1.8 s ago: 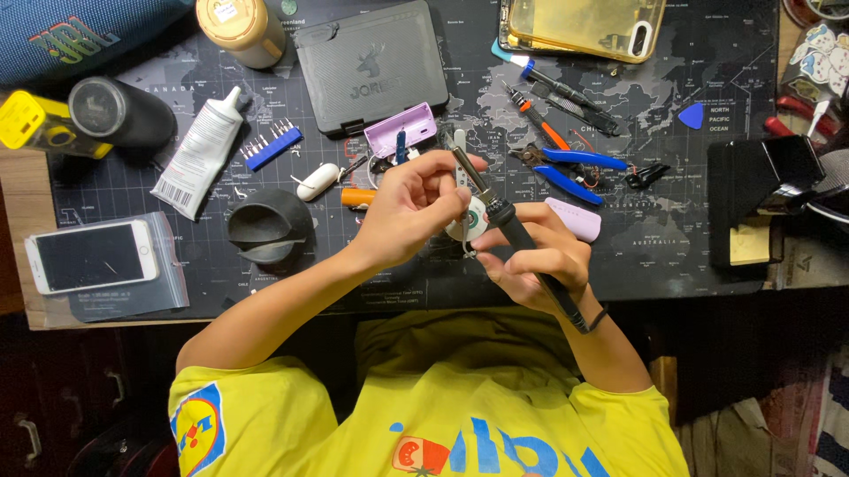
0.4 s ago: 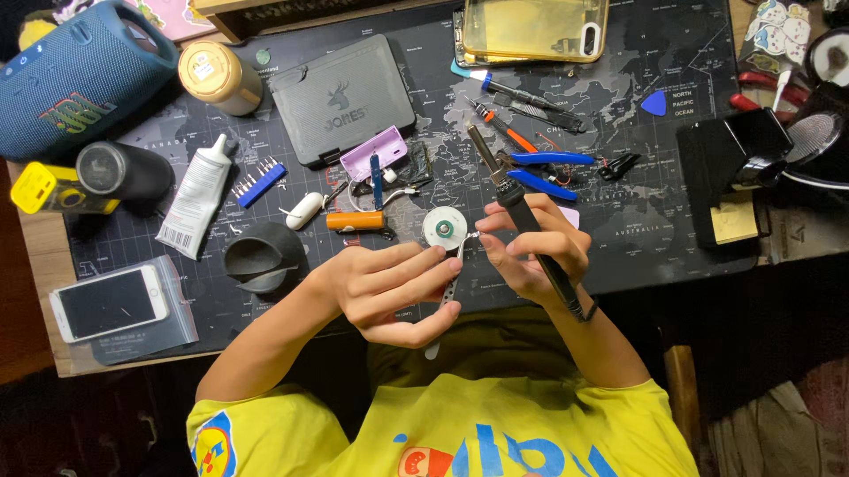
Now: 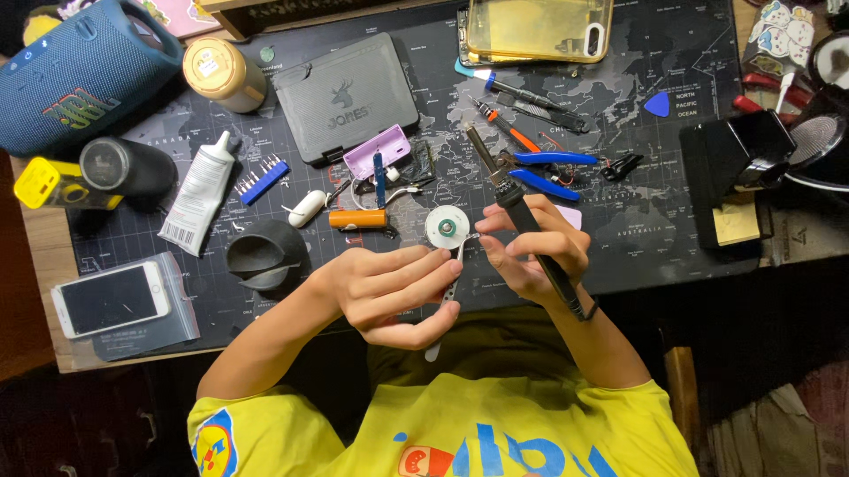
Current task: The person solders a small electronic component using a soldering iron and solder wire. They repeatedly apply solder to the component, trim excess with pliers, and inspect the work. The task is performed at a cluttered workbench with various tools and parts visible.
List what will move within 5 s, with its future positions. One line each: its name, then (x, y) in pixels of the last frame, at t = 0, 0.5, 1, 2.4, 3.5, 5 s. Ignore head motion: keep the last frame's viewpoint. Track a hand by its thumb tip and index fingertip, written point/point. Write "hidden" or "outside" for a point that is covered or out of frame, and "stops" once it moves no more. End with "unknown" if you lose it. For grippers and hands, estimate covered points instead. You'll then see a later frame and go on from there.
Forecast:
black soldering iron: (523, 219) (532, 218) (530, 238) (520, 290) (520, 289) (540, 285)
silver tweezers: (447, 298) (420, 285) (427, 285) (434, 283) (445, 274) (456, 281)
left hand: (451, 292)/(458, 312) (415, 286)/(431, 292) (424, 290)/(435, 290) (432, 303)/(441, 287) (450, 298)/(455, 278) (457, 300)/(459, 283)
right hand: (479, 236)/(509, 252) (534, 259)/(515, 244) (554, 274)/(551, 244) (515, 296)/(520, 291) (507, 292)/(513, 288) (526, 273)/(535, 286)

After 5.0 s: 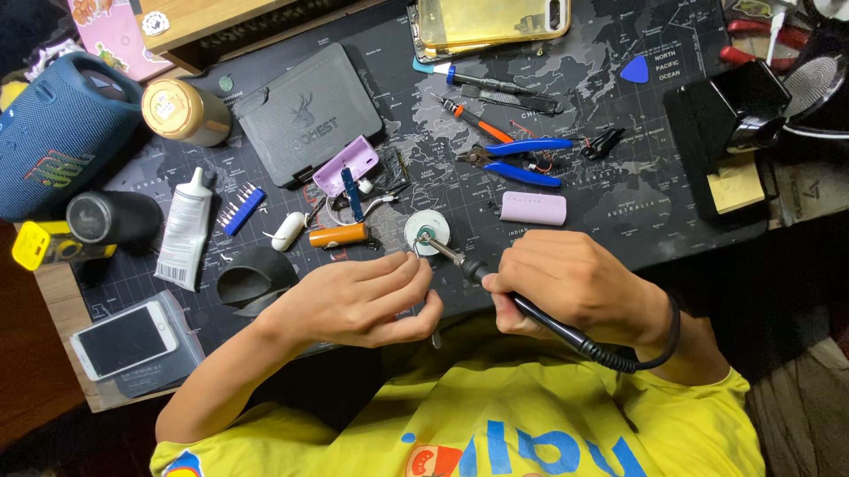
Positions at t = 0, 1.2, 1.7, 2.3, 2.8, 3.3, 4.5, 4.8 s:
black soldering iron: (511, 295) (516, 296) (515, 294) (526, 261) (524, 258) (525, 258) (518, 264) (512, 272)
right hand: (495, 285)/(507, 296) (512, 298)/(501, 292) (507, 295)/(499, 292) (520, 270)/(509, 265) (519, 265)/(509, 266) (521, 265)/(511, 263) (517, 268)/(506, 269) (510, 276)/(516, 280)

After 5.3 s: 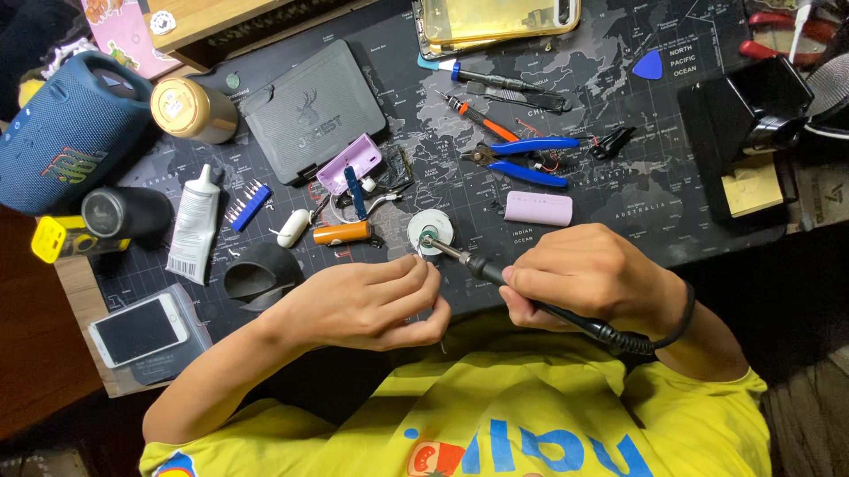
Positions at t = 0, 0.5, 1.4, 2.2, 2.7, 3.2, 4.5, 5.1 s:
black soldering iron: (512, 282) (618, 261) (644, 255) (604, 225) (464, 225) (470, 217) (517, 204) (512, 202)
silver tweezers: (434, 301) (432, 303) (427, 310) (342, 283) (329, 231) (330, 226) (389, 194) (363, 257)
green-topped cylindrical battery: (428, 237) (428, 237) (428, 237) (428, 237) (428, 237) (436, 235) (477, 234) (462, 225)
left hand: (438, 328)/(445, 303) (435, 314)/(437, 306) (426, 306)/(427, 306) (325, 246)/(335, 248) (347, 234)/(354, 233) (349, 229)/(356, 229) (389, 206)/(389, 192) (418, 249)/(426, 236)
right hand: (507, 279)/(534, 296) (614, 261)/(619, 254) (651, 258)/(666, 251) (606, 284)/(607, 239) (424, 255)/(458, 257) (433, 243)/(459, 255) (499, 219)/(510, 227) (481, 224)/(493, 227)

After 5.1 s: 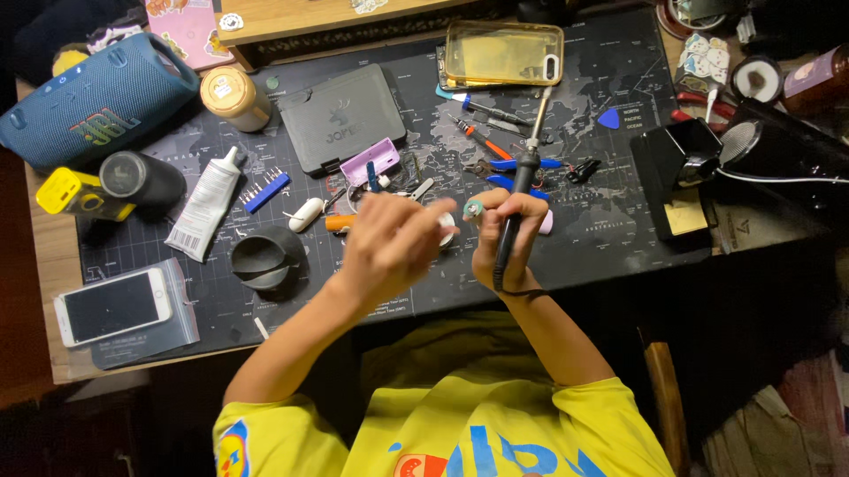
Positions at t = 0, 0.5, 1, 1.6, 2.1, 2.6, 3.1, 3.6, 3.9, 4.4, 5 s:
black soldering iron: (520, 189) (525, 192) (551, 216) (570, 259) (568, 261) (567, 262) (567, 263) (563, 267) (560, 268) (556, 262) (579, 239)
green-topped cylindrical battery: (475, 209) (469, 217) (486, 271) (493, 308) (492, 306) (492, 304) (490, 304) (489, 305) (488, 305) (487, 302) (496, 286)
left hand: (442, 219)/(453, 204) (452, 222)/(462, 227) (438, 328)/(454, 293) (452, 341)/(478, 319) (462, 332)/(470, 315) (466, 339)/(475, 318) (445, 330)/(472, 309) (477, 315)/(473, 303) (476, 316)/(474, 307) (476, 317)/(474, 306) (489, 298)/(480, 272)
right hand: (493, 206)/(502, 212) (491, 224)/(501, 222) (506, 272)/(527, 275) (507, 318)/(538, 319) (512, 314)/(536, 315) (505, 307)/(527, 311) (495, 301)/(521, 310) (503, 322)/(513, 305) (492, 320)/(515, 310) (493, 318)/(512, 311) (516, 294)/(544, 294)

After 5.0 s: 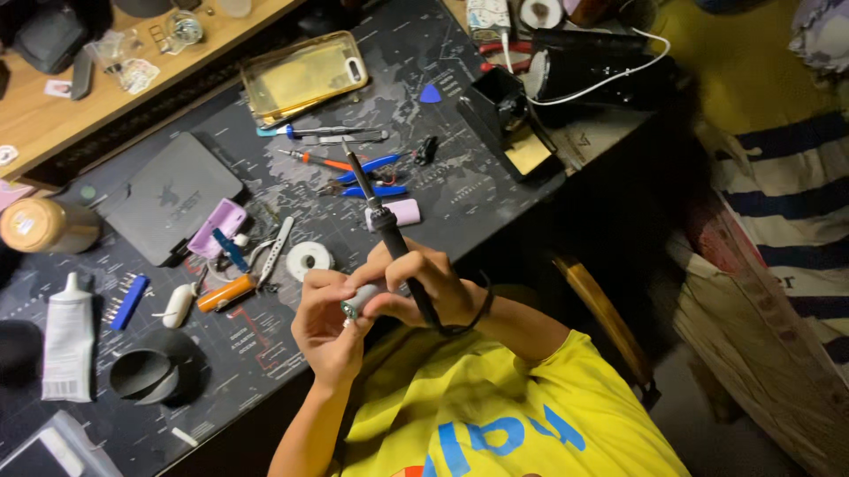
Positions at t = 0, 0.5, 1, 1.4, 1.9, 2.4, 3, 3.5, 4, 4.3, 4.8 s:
black soldering iron: (390, 232) (488, 180) (575, 133) (638, 99) (545, 110) (537, 109) stops
green-topped cylindrical battery: (359, 301) (300, 281) (295, 273) (204, 216) (186, 213) (230, 227) (243, 235) (251, 242) (254, 243) (252, 241) (252, 232)
blue-handled cutting pliers: (367, 178) (367, 178) (367, 178) (367, 178) (367, 178) (349, 178) (320, 180) (312, 202) stops
left hand: (366, 312)/(350, 290) (322, 291)/(299, 275) (321, 289)/(289, 258) (211, 226)/(200, 196) (192, 222)/(214, 212) (221, 241)/(258, 221) (256, 243)/(251, 220) (267, 244)/(249, 224) (272, 246)/(252, 228) (270, 244)/(253, 226) (263, 236)/(252, 215)
right hand: (361, 306)/(390, 293) (686, 146)/(685, 92) (720, 29)/(698, 23) (641, 78)/(628, 90) (542, 121)/(565, 97) (363, 191)/(346, 164) (308, 197)/(320, 177) (294, 227)/(319, 203) (297, 226)/(321, 206) (299, 227)/(326, 207) (301, 224)/(328, 207)

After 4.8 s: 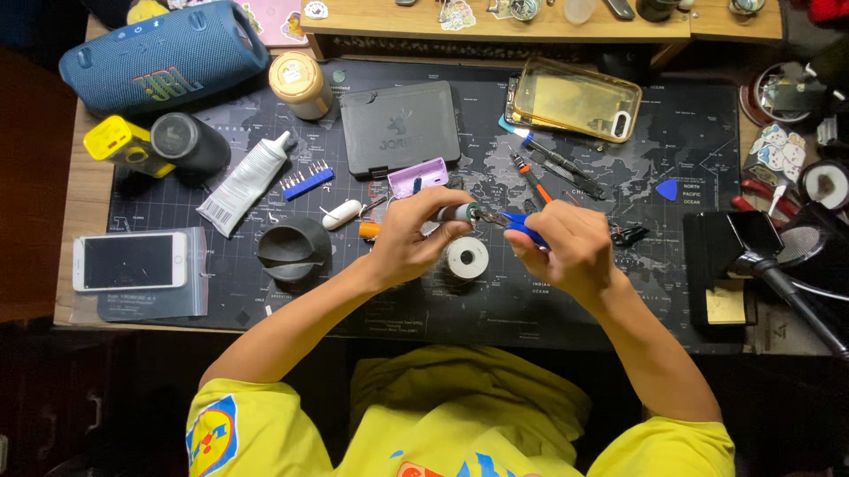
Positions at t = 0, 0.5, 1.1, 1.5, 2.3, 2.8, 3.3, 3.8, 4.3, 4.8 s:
blue-handled cutting pliers: (520, 225) (519, 221) (523, 216) (521, 213) (523, 215) (518, 220) (525, 213) (528, 210) (525, 216) (551, 204)
right hand: (509, 237)/(532, 235) (508, 229)/(509, 215) (505, 228)/(523, 218) (505, 220)/(528, 218) (503, 227)/(534, 224) (501, 226)/(510, 213) (504, 223)/(531, 219) (501, 224)/(535, 223) (504, 222)/(543, 230) (526, 200)/(548, 230)

